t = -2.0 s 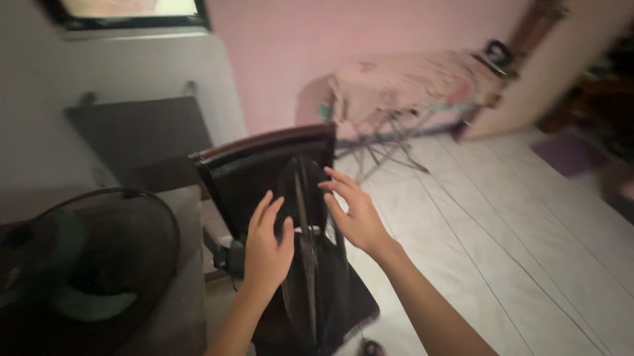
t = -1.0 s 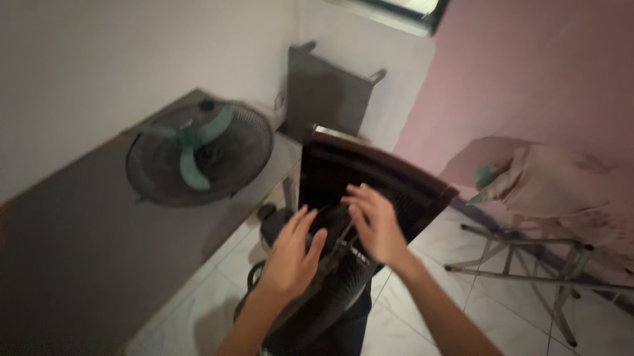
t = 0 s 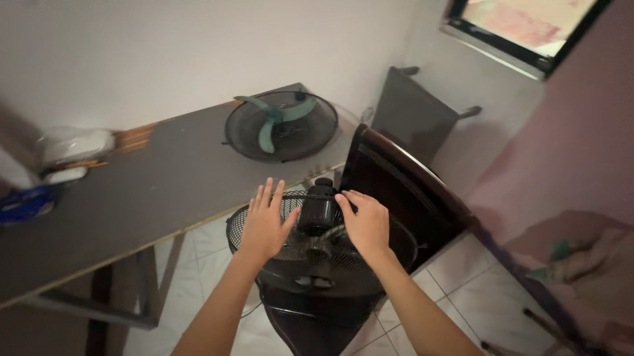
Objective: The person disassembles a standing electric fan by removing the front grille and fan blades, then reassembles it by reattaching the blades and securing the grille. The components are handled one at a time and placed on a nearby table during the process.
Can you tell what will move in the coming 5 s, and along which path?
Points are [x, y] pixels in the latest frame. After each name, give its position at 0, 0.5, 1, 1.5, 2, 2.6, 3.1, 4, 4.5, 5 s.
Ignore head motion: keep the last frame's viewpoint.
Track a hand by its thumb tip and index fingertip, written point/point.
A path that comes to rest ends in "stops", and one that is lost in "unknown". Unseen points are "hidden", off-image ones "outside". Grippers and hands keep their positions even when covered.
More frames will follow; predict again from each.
black electric fan with grey blades: [317, 235] [304, 242] [303, 241] [306, 239] [310, 238] stops
black wire front fan grille: [319, 257] [297, 263] [295, 261] [295, 258] [300, 256] [297, 247] [301, 251] [303, 251] [302, 250] [307, 258]
left hand: [298, 209]/[279, 180] [288, 206]/[272, 180] [283, 212]/[266, 185] [278, 205]/[266, 180] [336, 213]/[331, 181] [392, 251]/[374, 239] [393, 272]/[378, 243] [393, 275]/[376, 245] [374, 250]/[374, 227] [326, 233]/[314, 202]
right hand: [339, 194]/[345, 191] [365, 250]/[383, 233] [401, 252]/[402, 245] [439, 288]/[435, 281] [386, 305]/[378, 304] [386, 302]/[376, 301] [375, 309]/[372, 305] [366, 322]/[360, 315] [381, 318]/[373, 311] [399, 301]/[378, 301]

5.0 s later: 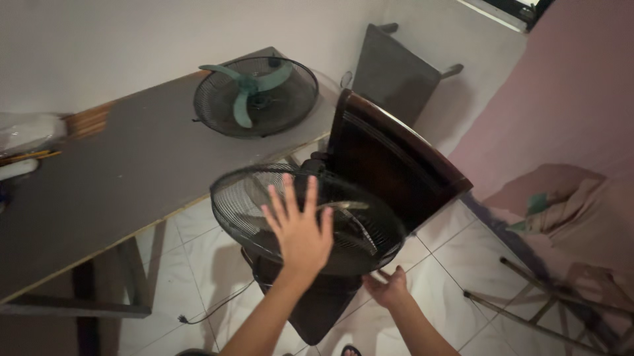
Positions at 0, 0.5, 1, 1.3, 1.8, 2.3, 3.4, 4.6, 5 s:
black electric fan with grey blades: [309, 213] [312, 214] [313, 218] [314, 220] [310, 219] [310, 219] [308, 222] [315, 216] [324, 207]
black wire front fan grille: [305, 235] [318, 238] [319, 235] [319, 237] [319, 232] [316, 234] [314, 237] [322, 236] [329, 226]
left hand: [326, 209]/[312, 178] [300, 225]/[284, 198] [232, 220]/[216, 226] [233, 220]/[226, 234] [235, 211]/[232, 228] [229, 193]/[219, 189] [214, 209]/[218, 216] [226, 245]/[216, 228] [229, 241]/[223, 223]
right hand: [397, 266]/[376, 268] [389, 231]/[401, 227] [403, 223]/[400, 230] [404, 227]/[399, 234] [404, 224]/[399, 235] [400, 248]/[401, 246] [406, 200]/[422, 192] [232, 215]/[224, 214] [226, 222]/[225, 215]

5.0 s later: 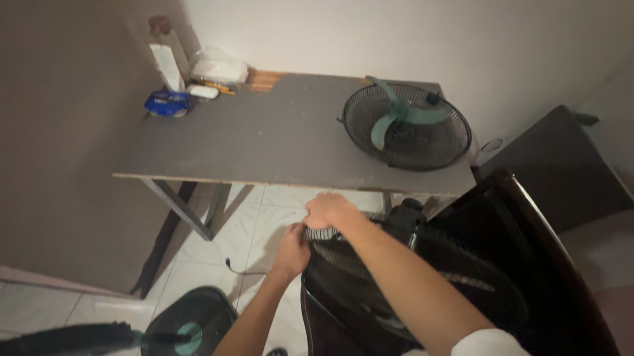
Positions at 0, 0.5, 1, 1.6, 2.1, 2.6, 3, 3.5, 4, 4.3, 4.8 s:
black electric fan with grey blades: [404, 267] [399, 261] [398, 272] [396, 269] [393, 266] [393, 268] [397, 269] [396, 271] [405, 276] [414, 283] [407, 307]
black wire front fan grille: [398, 289] [397, 283] [394, 292] [394, 291] [395, 287] [396, 288] [398, 288] [397, 289] [405, 296] [409, 300] [402, 318]
left hand: [302, 240]/[306, 222] [308, 228]/[305, 236] [304, 227]/[305, 227] [305, 223]/[303, 219] [304, 226]/[307, 218] [307, 229]/[309, 221] [309, 225]/[313, 216] [312, 238]/[321, 215] [357, 217]/[353, 193] [426, 277]/[443, 248] [402, 316]/[426, 269]
right hand: [310, 223]/[312, 215] [306, 227]/[311, 228] [308, 227]/[311, 224] [338, 200]/[337, 181] [528, 331]/[549, 326] [515, 329]/[518, 324] [513, 327]/[520, 330] [511, 333]/[520, 334] outside outside/[392, 354] outside

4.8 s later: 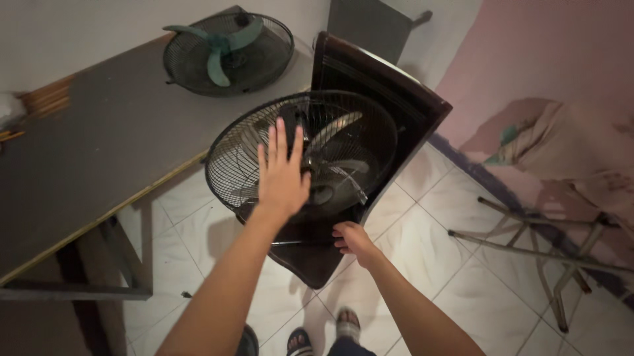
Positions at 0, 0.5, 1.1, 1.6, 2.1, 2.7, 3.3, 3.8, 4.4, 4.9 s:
black electric fan with grey blades: [307, 163] [297, 148] [309, 145] [313, 148] [313, 147] [307, 128] [309, 131] [307, 133] [308, 141] [315, 135]
black wire front fan grille: [309, 173] [302, 156] [307, 135] [313, 138] [313, 138] [309, 117] [310, 120] [308, 126] [309, 134] [319, 125]
left hand: [310, 173]/[298, 125] [303, 192]/[299, 160] [309, 203]/[315, 192] [306, 207]/[315, 195] [308, 208]/[305, 198] [298, 188]/[297, 185] [297, 183]/[298, 185] [295, 180]/[297, 184] [295, 181]/[298, 181] [298, 180]/[311, 180]
right hand: [338, 225]/[335, 227] [326, 219]/[322, 220] [314, 192]/[306, 190] [315, 188]/[309, 184] [315, 184]/[304, 186] [311, 172]/[305, 175] [312, 178]/[306, 181] [310, 177]/[305, 177] [304, 192]/[306, 188] [334, 179]/[325, 181]

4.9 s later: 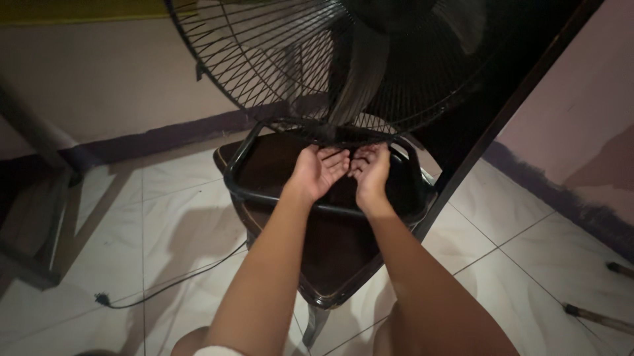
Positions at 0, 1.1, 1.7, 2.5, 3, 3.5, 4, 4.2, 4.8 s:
black electric fan with grey blades: [362, 44] [362, 37] [343, 36] hidden hidden hidden hidden hidden outside
black wire front fan grille: [371, 20] [371, 18] [363, 17] outside hidden hidden outside outside outside
left hand: [318, 143]/[339, 147] [306, 145]/[307, 156] [275, 144]/[285, 144] outside unknown

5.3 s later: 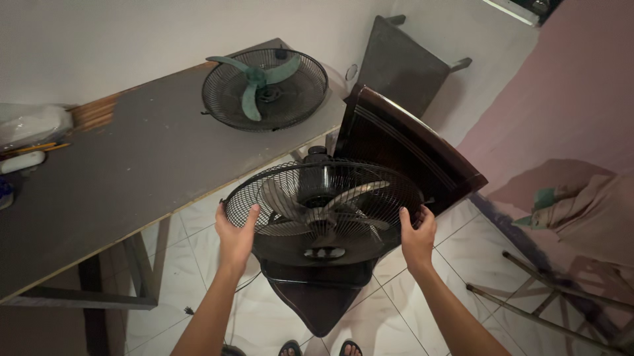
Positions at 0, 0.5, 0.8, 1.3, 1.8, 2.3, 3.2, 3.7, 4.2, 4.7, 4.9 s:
black wire front fan grille: [323, 226] [322, 227] [320, 226] [294, 275] [270, 320] [210, 346] [92, 275] [121, 232] [121, 210] [118, 177] [127, 170]
left hand: [255, 205]/[220, 204] [252, 203]/[231, 205] [248, 201]/[227, 208] [222, 257]/[202, 263] [160, 325]/[162, 332] outside outside [39, 342]/[31, 344] [54, 305]/[39, 308] [46, 256]/[30, 262] [50, 237]/[35, 242]
right hand: [403, 209]/[421, 205] [401, 210]/[418, 209] [406, 209]/[421, 208] [376, 248]/[393, 244] [363, 273]/[356, 282] [321, 299]/[322, 307] [234, 235]/[226, 227] [236, 213]/[232, 195] [226, 198]/[226, 182] [201, 176]/[207, 180] [211, 175]/[223, 166]

